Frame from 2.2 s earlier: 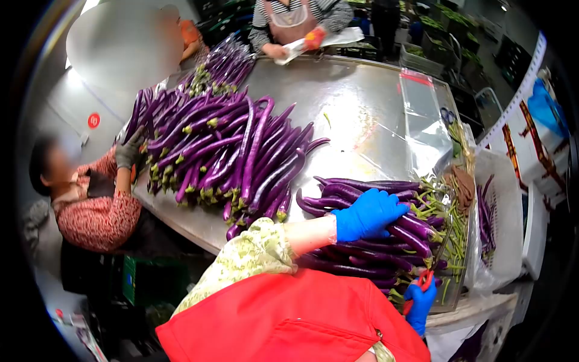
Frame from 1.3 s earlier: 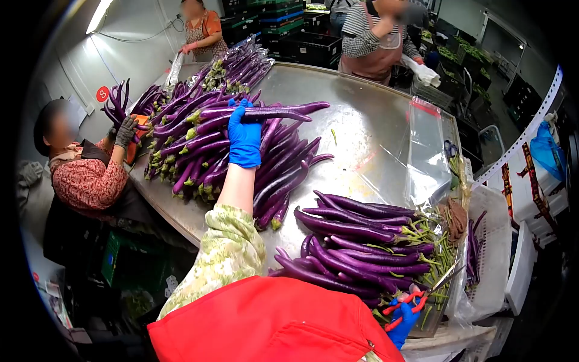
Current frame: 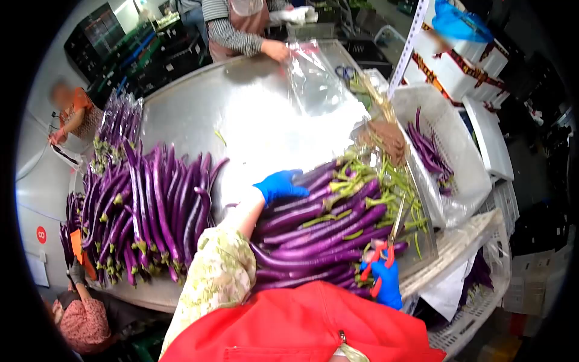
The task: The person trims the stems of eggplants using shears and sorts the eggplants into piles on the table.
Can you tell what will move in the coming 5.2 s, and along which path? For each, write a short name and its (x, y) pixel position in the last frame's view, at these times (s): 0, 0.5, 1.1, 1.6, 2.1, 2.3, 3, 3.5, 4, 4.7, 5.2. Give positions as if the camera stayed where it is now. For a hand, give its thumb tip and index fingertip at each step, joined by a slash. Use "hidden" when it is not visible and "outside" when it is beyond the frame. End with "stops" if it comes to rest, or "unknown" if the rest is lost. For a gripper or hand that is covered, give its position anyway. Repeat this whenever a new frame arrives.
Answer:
red-handled shears: (389, 244) (388, 245) (390, 247) (380, 236) (375, 229) (375, 231) (376, 258) (368, 272) (361, 278) (365, 249) (375, 256)
bunch of purple eggplants: (294, 186) (278, 190) (276, 186) (293, 187) (306, 226) (303, 227) (287, 253) (276, 267) (275, 253) (283, 262) (280, 260)
thin curved eggplant: hidden hidden (294, 187) (282, 186) (269, 184) stops
left hand: (308, 194)/(301, 176) (292, 195)/(293, 193) (277, 202)/(282, 179) (283, 226)/(284, 185) (301, 268)/(303, 225) (295, 265)/(296, 224) (257, 283)/(282, 248) (265, 286)/(283, 265) (258, 279)/(268, 247) (269, 296)/(276, 255) (265, 288)/(271, 247)
right hand: (374, 264)/(377, 243) (374, 262)/(377, 242) (375, 264)/(377, 242) (375, 257)/(389, 228) (370, 250)/(382, 225) (372, 251)/(380, 229) (382, 273)/(371, 252) (381, 281)/(366, 264) (372, 292)/(364, 272) (359, 275)/(357, 252) (368, 264)/(366, 244)

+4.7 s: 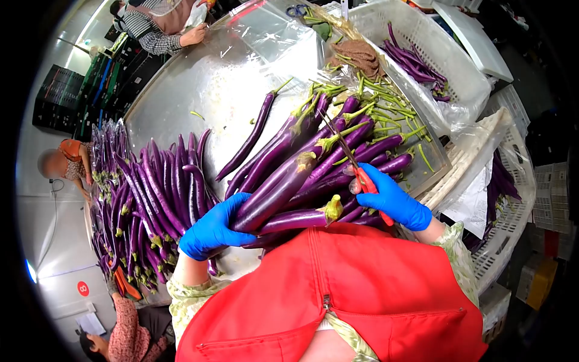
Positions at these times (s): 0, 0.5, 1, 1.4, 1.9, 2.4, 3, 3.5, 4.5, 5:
red-handled shears: (356, 168) (372, 174) (369, 163) (368, 165) (367, 168) (370, 159) (372, 158) (372, 156) (369, 164) (371, 157)
bunch of purple eggplants: (270, 205) (264, 203) (111, 225) (124, 204) (135, 198) stops
pair of purple eggplants: hidden hidden (269, 167) (269, 167) (269, 167) (269, 167) (266, 157) (263, 151) (263, 134) (238, 138)
left hand: (257, 242)/(259, 199) (253, 235)/(252, 192) (104, 230)/(105, 215) (135, 188)/(133, 181) (135, 195)/(119, 197) (236, 140)/(228, 125) (258, 168)/(263, 160) (261, 171)/(255, 156) (261, 157)/(253, 143) (242, 165)/(225, 146)
right hand: (358, 199)/(349, 174) (366, 185)/(360, 164) (363, 185)/(357, 161) (363, 186)/(356, 161) (361, 186)/(356, 163) (363, 184)/(358, 162) (366, 183)/(359, 162) (367, 181)/(359, 162) (364, 188)/(355, 162) (374, 181)/(372, 148)

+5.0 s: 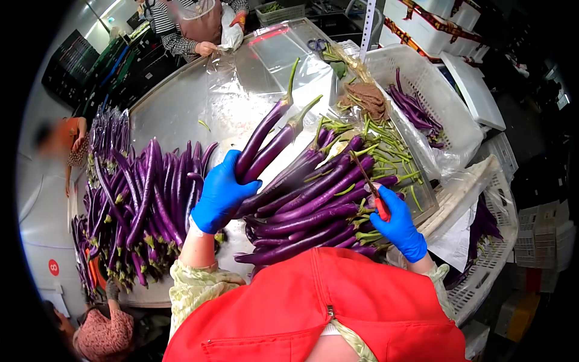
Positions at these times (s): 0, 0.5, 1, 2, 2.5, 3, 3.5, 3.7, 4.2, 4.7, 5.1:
red-handled shears: (374, 192) (370, 191) (367, 195) (366, 194) (369, 194) (350, 196) (350, 198) (352, 199) (359, 195) (382, 195) (376, 189)
pair of purple eggplants: (258, 156) (283, 183) (292, 200) (284, 217) (279, 212) (278, 198) (279, 198) (277, 198) (277, 216) (219, 193) (100, 204)
left hand: (259, 181)/(244, 161) (279, 214)/(271, 187) (284, 228)/(282, 198) (274, 246)/(274, 208) (270, 241)/(270, 206) (277, 233)/(272, 202) (278, 234)/(275, 200) (275, 234)/(272, 199) (270, 246)/(269, 210) (220, 219)/(214, 192) (97, 208)/(98, 193)
right hand: (373, 213)/(375, 184) (372, 210)/(371, 182) (372, 213)/(367, 187) (376, 214)/(369, 187) (372, 211)/(369, 189) (353, 222)/(347, 196) (352, 224)/(347, 198) (355, 221)/(349, 199) (367, 218)/(360, 188) (374, 207)/(371, 189) (368, 206)/(364, 184)

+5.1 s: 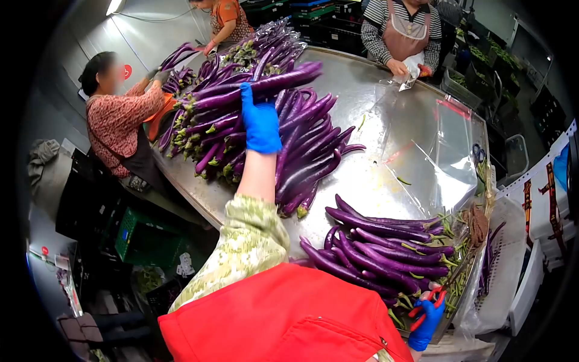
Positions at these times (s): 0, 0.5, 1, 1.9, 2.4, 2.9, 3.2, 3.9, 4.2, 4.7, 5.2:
red-handled shears: (439, 294) (440, 302) (450, 307) (442, 311) (436, 308) (428, 304) (432, 304) (437, 305) (438, 303) (431, 307) (441, 303)
pair of purple eggplants: (253, 91) (264, 101) hidden hidden hidden hidden hidden hidden hidden hidden hidden
pair of purple eggplants: (380, 224) (380, 224) (380, 224) (400, 213) (406, 239) (399, 256) (397, 257) (402, 216) (269, 79) (257, 91) (310, 116)
left hand: (247, 89)/(258, 81) (258, 115)/(260, 111) (320, 125)/(339, 116) (405, 238)/(412, 218) (398, 259)/(419, 234) (389, 270)/(413, 248) (383, 269)/(409, 247) (387, 237)/(407, 202) (266, 68)/(263, 60) (254, 85)/(258, 82) (414, 227)/(420, 207)
right hand: (425, 300)/(434, 284) (427, 306)/(439, 291) (434, 313)/(446, 297) (430, 317)/(444, 303) (422, 319)/(439, 300) (416, 317)/(426, 303) (420, 318)/(437, 301) (423, 310)/(433, 298) (423, 308)/(434, 297) (422, 307)/(434, 295) (425, 307)/(440, 294)

